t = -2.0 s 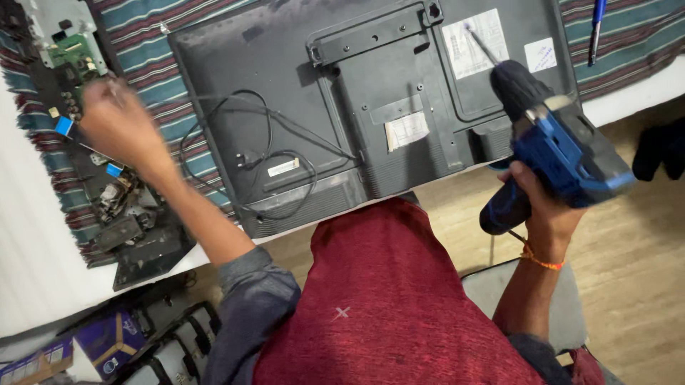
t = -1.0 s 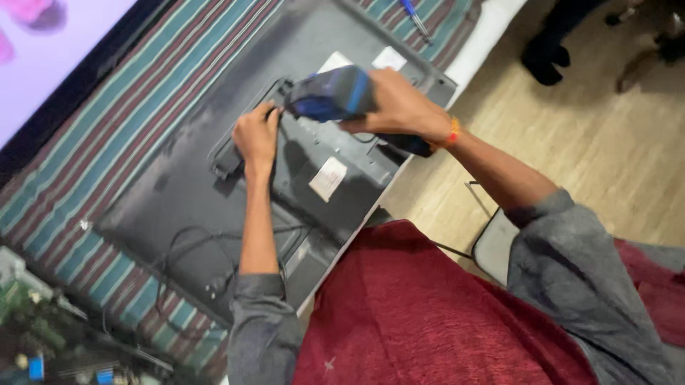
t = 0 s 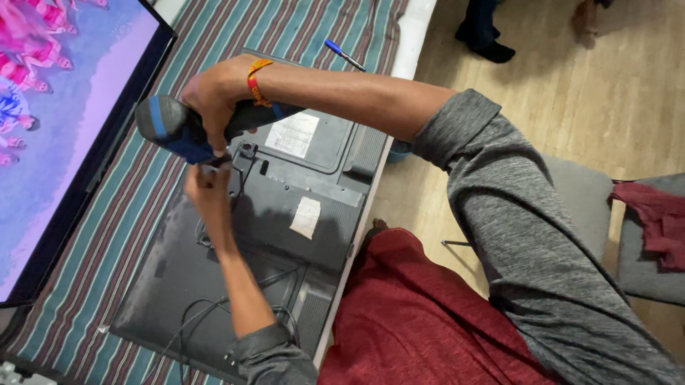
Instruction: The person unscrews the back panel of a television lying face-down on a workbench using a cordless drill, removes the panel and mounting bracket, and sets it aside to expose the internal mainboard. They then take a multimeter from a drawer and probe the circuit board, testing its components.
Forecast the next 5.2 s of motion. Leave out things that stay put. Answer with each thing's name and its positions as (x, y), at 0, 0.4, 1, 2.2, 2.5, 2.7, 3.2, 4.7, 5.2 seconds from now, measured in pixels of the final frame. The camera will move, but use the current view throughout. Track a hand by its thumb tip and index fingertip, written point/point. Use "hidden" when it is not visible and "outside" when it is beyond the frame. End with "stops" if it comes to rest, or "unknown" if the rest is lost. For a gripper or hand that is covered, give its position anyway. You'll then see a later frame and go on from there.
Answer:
blue and black cordless drill: (182, 128) (180, 128) (172, 130) (298, 117) (268, 139) (258, 150) (242, 170) (198, 202) (137, 201)
left hand: (228, 165)/(217, 156) (226, 155)/(198, 147) (239, 169)/(230, 168) (146, 188)/(173, 193) (223, 193)/(212, 202) (242, 201)/(225, 201) (230, 205)/(224, 205) (216, 227)/(208, 236) (219, 217)/(210, 214)
right hand: (226, 151)/(213, 133) (224, 153)/(205, 134) (216, 152)/(210, 139) (307, 148)/(296, 126) (285, 167)/(278, 148) (279, 178)/(270, 153) (269, 194)/(260, 169) (238, 212)/(197, 191) (202, 201)/(180, 197)

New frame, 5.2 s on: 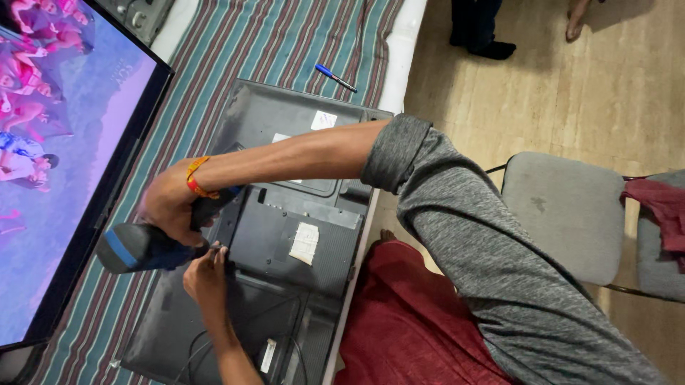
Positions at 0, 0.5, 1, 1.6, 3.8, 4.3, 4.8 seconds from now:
blue and black cordless drill: (144, 246) (166, 241) (255, 220) (363, 185) (386, 124) (396, 159) (449, 115)
grey metal mounting bracket: (225, 219) (225, 219) (225, 219) (220, 214) (283, 66) stops
left hand: (224, 247)/(216, 244) (221, 245)/(213, 257) (226, 241)/(215, 241) (239, 210)/(218, 219) (184, 229)/(176, 243) (257, 148)/(250, 153) (308, 72)/(300, 70)
right hand: (205, 240)/(184, 238) (219, 240)/(185, 229) (291, 238)/(257, 214) (367, 215)/(356, 187) (388, 150)/(382, 124) (392, 183)/(390, 160) (438, 139)/(447, 111)

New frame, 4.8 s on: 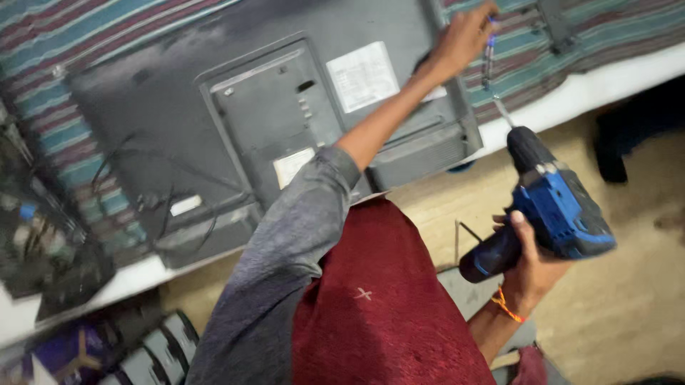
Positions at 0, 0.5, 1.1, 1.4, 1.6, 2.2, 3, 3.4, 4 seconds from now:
blue and black cordless drill: (551, 209) (449, 120) (427, 96) (343, 104) (322, 99) (307, 80) (249, 60) (275, 61) (493, 169)
left hand: (510, 12)/outside (247, 128)/(235, 120) (253, 135)/(241, 123) (263, 123)/(249, 113) (263, 124)/(249, 115) (276, 124)/(255, 110) (265, 121)/(245, 104) (229, 114)/(229, 104) (233, 72)/(224, 71)
right hand: (518, 213)/(553, 201) (437, 141)/(459, 106) (419, 119)/(436, 73) (337, 147)/(347, 85) (324, 136)/(317, 74) (314, 121)/(302, 59) (276, 99)/(264, 54) (304, 106)/(297, 56) (469, 201)/(494, 163)

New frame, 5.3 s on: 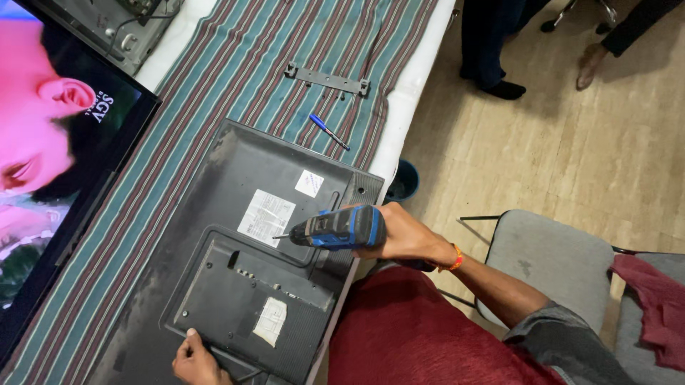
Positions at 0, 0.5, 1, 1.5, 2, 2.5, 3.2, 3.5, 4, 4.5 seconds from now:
blue and black cordless drill: (342, 229) (334, 241) (329, 256) (308, 277) (302, 302) (304, 317) (386, 245) (438, 177) (409, 60) (389, 53)
left hand: (191, 328)/(198, 337) (192, 328)/(191, 328) (193, 327)/(193, 330) (192, 330)/(194, 333) (197, 327)/(198, 331) (201, 325)/(196, 328) (235, 239)/(227, 235) (328, 120)/(320, 118) (259, 155)/(258, 155) (240, 341)/(229, 347)
right hand: (357, 256)/(340, 214) (350, 266)/(329, 225) (344, 283)/(321, 238) (321, 303)/(297, 255) (318, 328)/(297, 278) (324, 340)/(299, 292) (382, 273)/(385, 244) (424, 201)/(431, 183) (420, 73)/(415, 41) (395, 84)/(377, 75)

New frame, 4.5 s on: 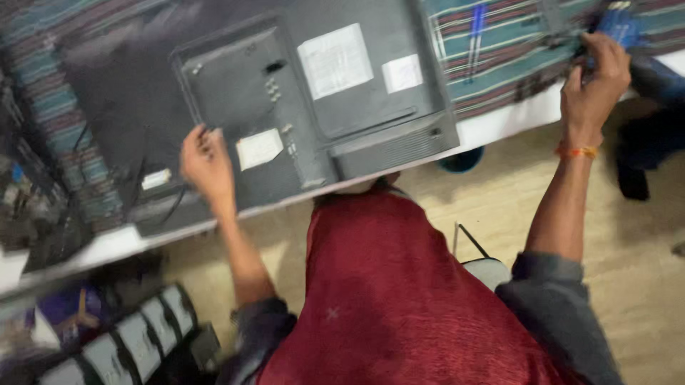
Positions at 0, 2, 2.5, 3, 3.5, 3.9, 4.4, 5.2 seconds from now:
blue and black cordless drill: (619, 34) (590, 34) stops

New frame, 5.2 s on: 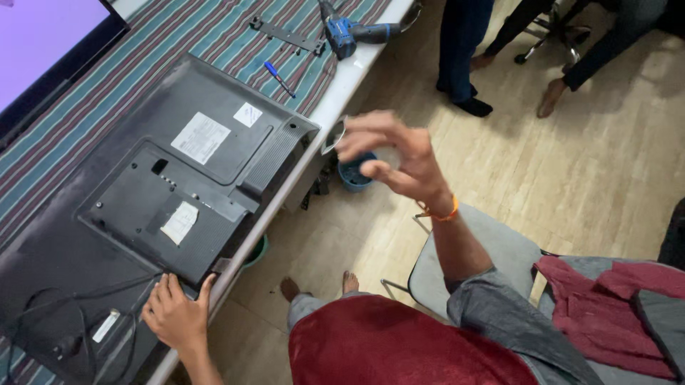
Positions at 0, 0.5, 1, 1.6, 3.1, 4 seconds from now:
left hand: (210, 276)/(170, 278) (150, 268)/(139, 267) (134, 194)/(112, 178) (164, 153)/(144, 160) (109, 204)/(101, 206) (104, 189)/(103, 200)
right hand: (355, 173)/(344, 129) (233, 256)/(199, 217) (201, 208)/(205, 194) (202, 219)/(205, 208) stops

